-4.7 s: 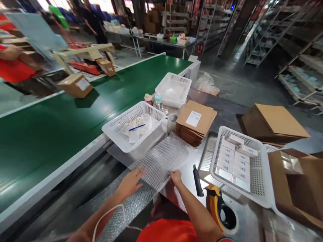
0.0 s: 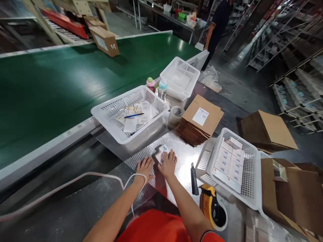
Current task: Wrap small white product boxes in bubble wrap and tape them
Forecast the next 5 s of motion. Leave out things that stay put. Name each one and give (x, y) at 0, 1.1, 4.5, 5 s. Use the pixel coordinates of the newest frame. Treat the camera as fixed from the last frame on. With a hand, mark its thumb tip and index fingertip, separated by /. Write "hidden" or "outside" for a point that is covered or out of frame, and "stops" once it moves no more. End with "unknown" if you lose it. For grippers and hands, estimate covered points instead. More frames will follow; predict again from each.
bubble wrap sheet: (149, 167) (154, 163) (129, 179) (127, 182)
small white product box: (160, 157) (165, 159) (158, 164) (157, 165)
small white product box: (165, 152) (170, 156) (162, 161) (161, 162)
left hand: (151, 175)/(154, 160) (163, 162)/(169, 158) (155, 159)/(163, 160) (151, 159)/(157, 166)
right hand: (160, 163)/(164, 153) (184, 144)/(183, 146) (161, 171)/(165, 158) (159, 173)/(164, 161)

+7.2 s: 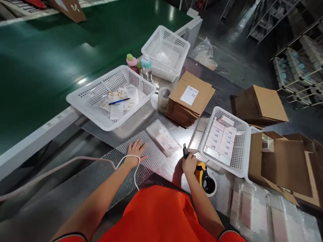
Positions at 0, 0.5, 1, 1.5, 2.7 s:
black utility knife: (186, 153) (147, 146) (146, 149) (186, 150) (188, 153)
bubble wrap sheet: (141, 156) (133, 159) (130, 159) (140, 156) hidden
left hand: (145, 155)/(146, 144) (139, 152)/(139, 140) (139, 152)/(138, 139) (141, 154)/(145, 145) unknown
right hand: (188, 158)/(191, 154) (151, 151)/(150, 145) (153, 158)/(152, 152) (187, 163)/(190, 154) (161, 150)/(159, 139)

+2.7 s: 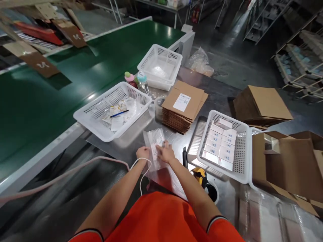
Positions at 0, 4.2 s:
small white product box: (157, 149) (242, 192)
small white product box: (160, 147) (245, 193)
right hand: (158, 157)/(156, 147) (237, 204)/(251, 195)

